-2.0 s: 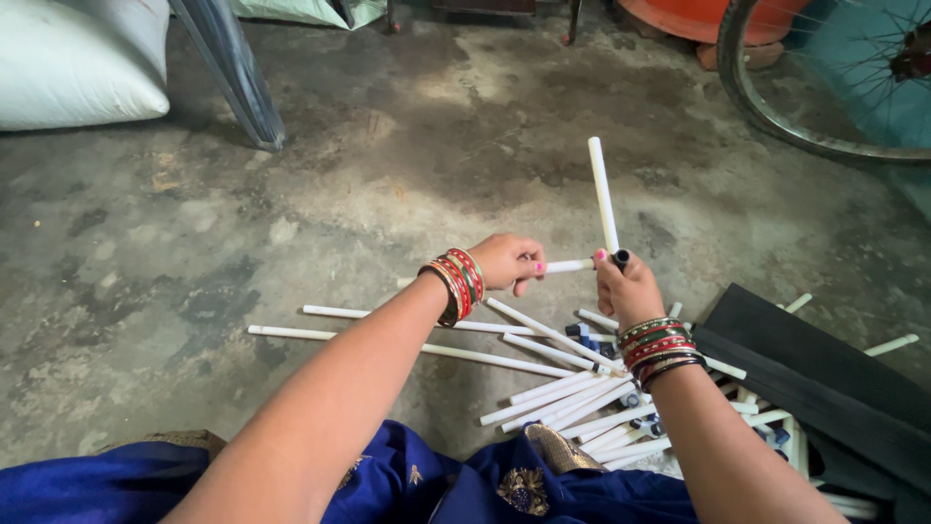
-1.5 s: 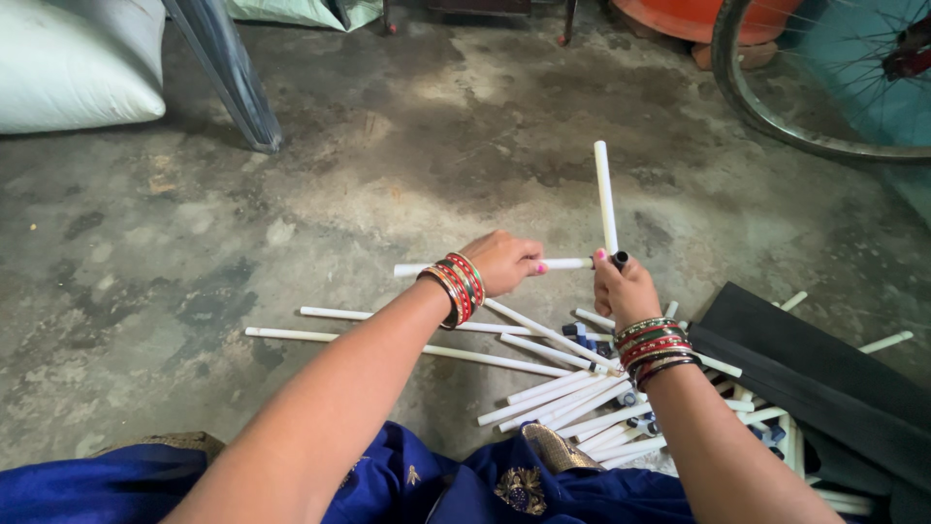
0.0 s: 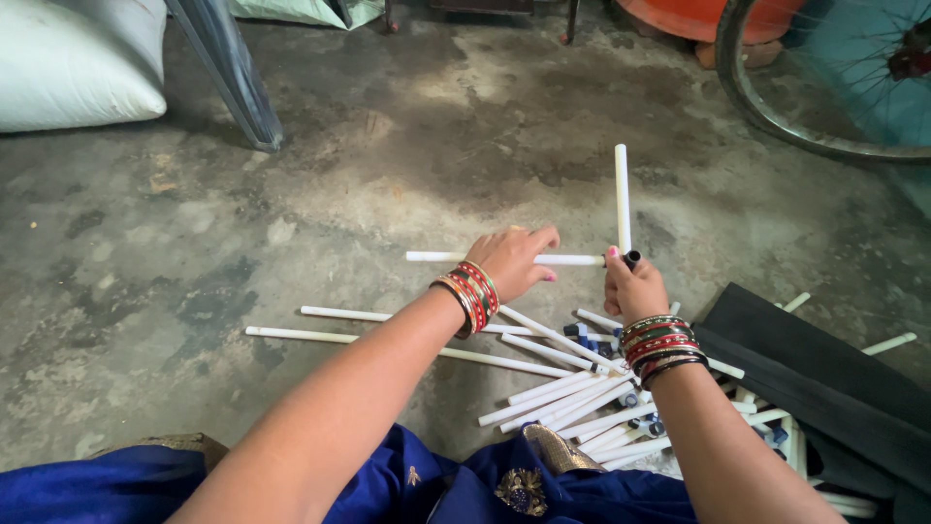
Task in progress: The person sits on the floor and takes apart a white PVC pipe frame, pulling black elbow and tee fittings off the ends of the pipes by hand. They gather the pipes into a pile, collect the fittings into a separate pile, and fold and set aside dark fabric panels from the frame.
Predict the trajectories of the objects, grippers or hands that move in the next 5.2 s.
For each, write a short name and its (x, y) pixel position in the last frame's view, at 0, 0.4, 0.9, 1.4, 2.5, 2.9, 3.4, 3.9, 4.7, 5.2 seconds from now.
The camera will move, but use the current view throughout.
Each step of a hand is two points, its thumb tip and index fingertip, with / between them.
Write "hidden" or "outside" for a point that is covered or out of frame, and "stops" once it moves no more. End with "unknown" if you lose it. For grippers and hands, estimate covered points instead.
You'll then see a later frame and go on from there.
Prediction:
white PVC pipe: (506, 259) (505, 279) (503, 279) (502, 266) (442, 402) stops
short white PVC pipe: (623, 199) (608, 190) (592, 184) (635, 165) (507, 284) (504, 268) (512, 282) (518, 274) (522, 266) (533, 279)
black pipe fitting: (628, 261) (624, 255) (610, 254) (630, 236) (577, 291) (569, 274) (577, 282) (586, 291) (590, 286) (605, 275)
left hand: (550, 272)/(545, 248) (548, 265)/(547, 285) (544, 269)/(554, 284) (548, 230)/(555, 250) (532, 293)/(524, 289) (531, 271)/(526, 267) (542, 286)/(540, 287) (546, 289)/(541, 286) (550, 282)/(545, 274) (552, 286)/(548, 286)
right hand: (609, 248)/(618, 273) (603, 251)/(610, 267) (589, 251)/(591, 262) (621, 234)/(617, 241) (560, 305)/(557, 291) (587, 255)/(589, 258) (587, 277)/(581, 263) (613, 255)/(582, 278) (591, 269)/(576, 269) (620, 251)/(600, 260)

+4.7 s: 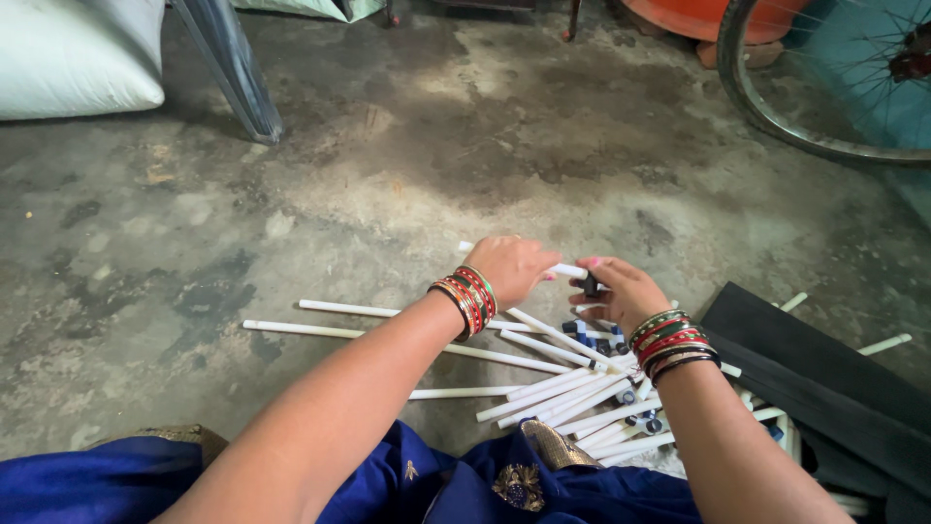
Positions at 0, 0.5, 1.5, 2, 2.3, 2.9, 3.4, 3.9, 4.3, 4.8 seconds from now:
short white PVC pipe: (524, 261) (534, 273) (481, 310) (495, 347) (496, 345) stops
black pipe fitting: (592, 281) (607, 270) (590, 278) (588, 288) (566, 288) hidden hidden hidden hidden (527, 280)
black and white pipe fitting: hidden hidden hidden hidden hidden hidden hidden hidden (668, 380) (666, 322)
left hand: (553, 276)/(547, 268) (554, 280)/(550, 280) (512, 308)/(510, 303) (500, 335)/(515, 325) (575, 298)/(563, 274) (504, 303)/(498, 295) (613, 270)/(599, 254) (542, 288)/(537, 280) (507, 308)/(514, 297) (529, 271)/(524, 269)
right hand: (594, 264)/(578, 264) (622, 246)/(602, 255) (596, 292)/(587, 259) (595, 300)/(583, 268) (593, 294)/(576, 258) (621, 314)/(609, 297) (682, 310)/(677, 291) (685, 399)/(678, 367) (664, 396)/(676, 361) (664, 340)/(675, 323)

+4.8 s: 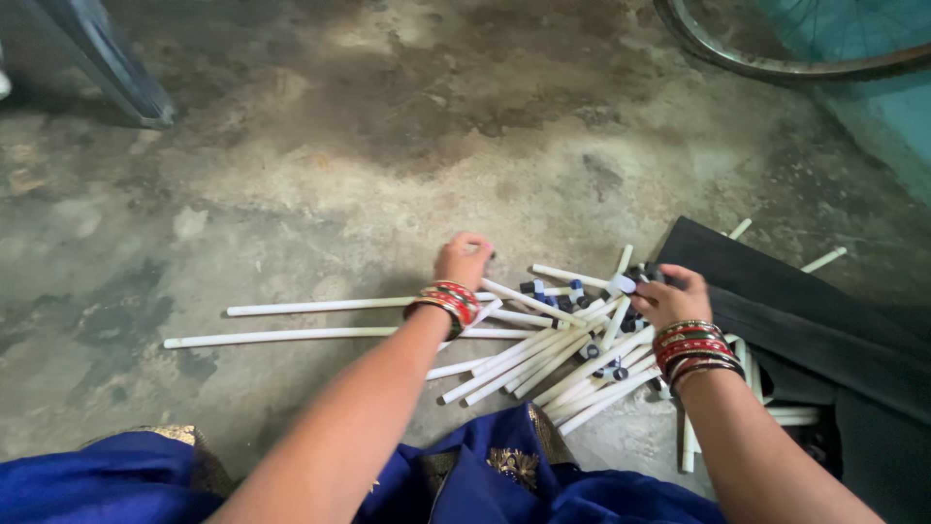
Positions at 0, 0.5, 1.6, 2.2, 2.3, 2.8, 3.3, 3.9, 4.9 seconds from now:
black pipe fitting: (487, 256) (561, 258) (510, 252) (509, 250) (510, 250) (453, 237) (383, 232) (357, 248) (330, 245)
black and white pipe fitting: (634, 281) (547, 282) (495, 276) (494, 276) (494, 275) (448, 265) (370, 239) (370, 261) (336, 274)
blue, white and black pipe fitting: hidden hidden (632, 311) (619, 320) (622, 317) (606, 311) (417, 244) (366, 245) (366, 245)
left hand: (489, 247)/(483, 245) (554, 242)/(561, 244) (500, 247)/(505, 242) (500, 247)/(505, 243) (499, 247)/(504, 243) (452, 235)/(450, 232) (402, 240)/(385, 224) (375, 244)/(354, 224) (546, 299)/(551, 301)
right hand: (634, 300)/(643, 281) (562, 281)/(557, 231) (636, 325)/(642, 304) (607, 335)/(621, 312) (613, 334)/(627, 313) (613, 319)/(614, 304) (430, 261)/(437, 242) (421, 265)/(407, 245) (569, 311)/(570, 296)

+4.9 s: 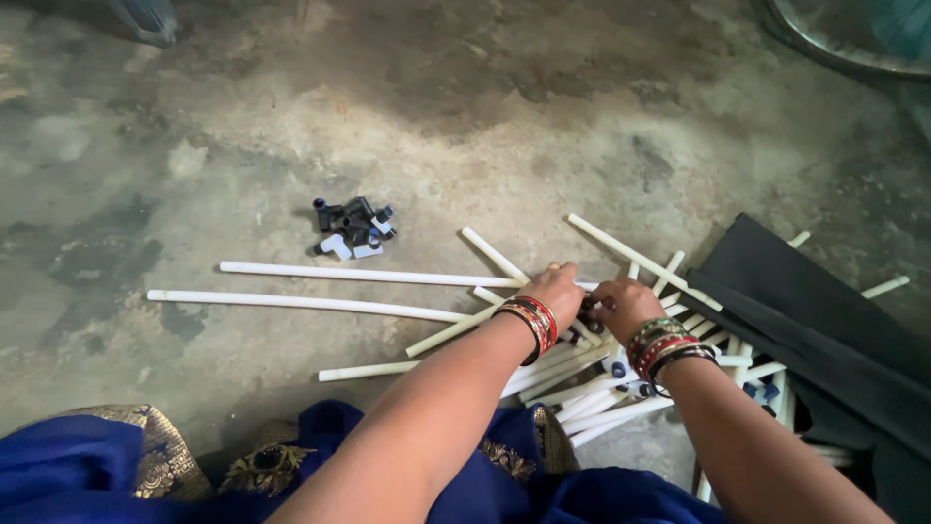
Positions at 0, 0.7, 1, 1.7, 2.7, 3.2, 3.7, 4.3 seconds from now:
bunch of blue and white fittings: (589, 307) (548, 250) (488, 231) (404, 231) stops
white and dark pipe fitting: (618, 367) (618, 367) (618, 367) (618, 367) (609, 266) (411, 217) (430, 239) (430, 239)
handful of blue and black fittings: (790, 425) (790, 425) (790, 425) (790, 425) (790, 425) (790, 425) (790, 425) (764, 407)
left hand: (570, 299)/(574, 302) (553, 234)/(544, 236) (514, 236)/(490, 210) (494, 250)/(494, 218) (627, 255)/(610, 257) (419, 218)/(416, 199) (577, 246)/(573, 196) (659, 345)/(686, 319)
right hand: (592, 314)/(595, 297) (562, 252)/(570, 243) (515, 251)/(506, 228) (637, 365)/(649, 356) (628, 279)/(628, 273) (701, 342)/(703, 350) (712, 404)/(723, 394) (741, 422)/(749, 404)

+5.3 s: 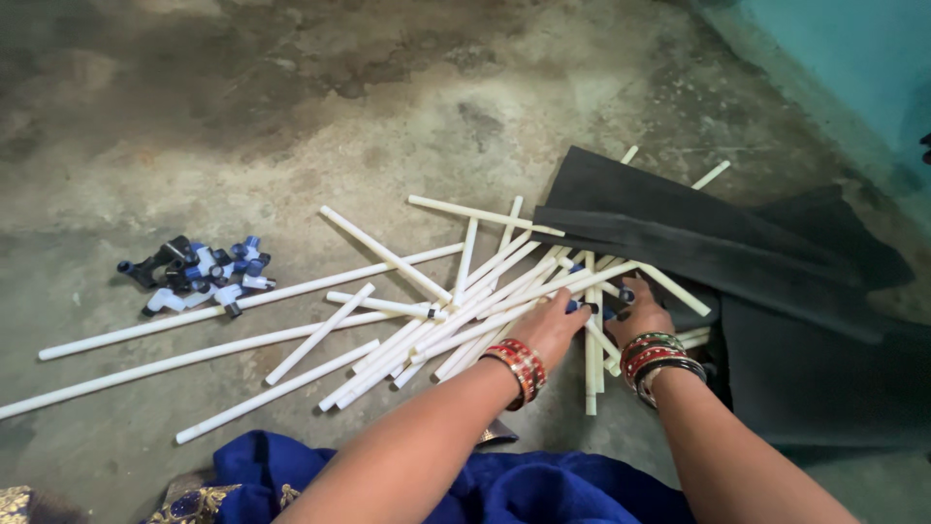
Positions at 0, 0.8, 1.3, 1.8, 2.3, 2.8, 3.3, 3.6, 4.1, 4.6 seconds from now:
handful of blue and black fittings: (611, 301) (623, 263) (343, 249) (239, 259) (209, 262) stops
small bunch of black and white fittings: hidden hidden hidden hidden hidden hidden (718, 391) (718, 391) (702, 417) (651, 352)
dark fabric panel: (822, 378) (822, 378) hidden hidden hidden (880, 396) outside (925, 407) (886, 416) (886, 416)
left hand: (569, 328)/(582, 318) (558, 275)/(567, 270) (269, 248)/(277, 225) (234, 266)/(212, 238) (396, 236)/(382, 198) (610, 311)/(626, 273) (641, 356)/(665, 341) (622, 337)/(643, 318) (579, 321)/(591, 310) (643, 319)/(635, 299)
right hand: (608, 324)/(628, 283) (633, 278)/(641, 253) (358, 266)/(345, 241) (257, 287)/(248, 245) (411, 253)/(409, 228) (702, 372)/(750, 331) (842, 395)/(838, 368) (756, 386)/(765, 317) (694, 426)/(694, 388) (652, 342)/(652, 329)

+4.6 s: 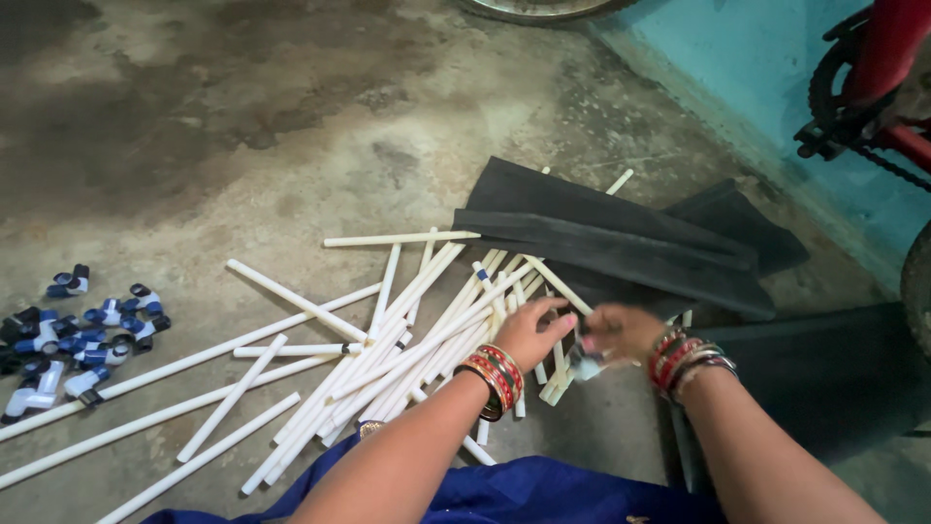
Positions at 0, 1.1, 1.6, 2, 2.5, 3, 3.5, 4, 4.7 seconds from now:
small bunch of black and white fittings: (586, 354) (470, 274) (484, 272) (489, 273) (487, 265) (475, 264) (465, 261) (451, 258) (337, 233)
blue and white pipe fitting: hidden hidden (632, 310) (632, 310) (632, 310) (628, 304) (648, 275) (625, 268) (381, 225)
black corner fitting: hidden hidden hidden (616, 258) (616, 258) (616, 258) (616, 258) (615, 264) (388, 213)
folded dark fabric panel: (604, 237) (657, 261) (698, 263) (795, 340) (762, 296) (762, 296) (762, 296) (762, 296) hidden
dark fabric panel: (800, 390) (800, 390) (800, 390) (764, 410) (731, 416) (731, 416) (731, 416) (731, 416) hidden
left hand: (569, 322)/(562, 303) (478, 266)/(477, 269) (495, 267)/(492, 272) (499, 270)/(495, 273) (498, 260)/(495, 263) (484, 259)/(480, 263) (473, 258)/(470, 262) (463, 252)/(461, 255) (338, 220)/(341, 221)
right hand: (586, 344)/(586, 330) (690, 308)/(703, 287) (691, 300)/(697, 280) (744, 342)/(749, 311) (660, 300)/(678, 280) (608, 314)/(629, 291) (640, 276)/(649, 267) (639, 277)/(635, 273) (385, 226)/(391, 201)

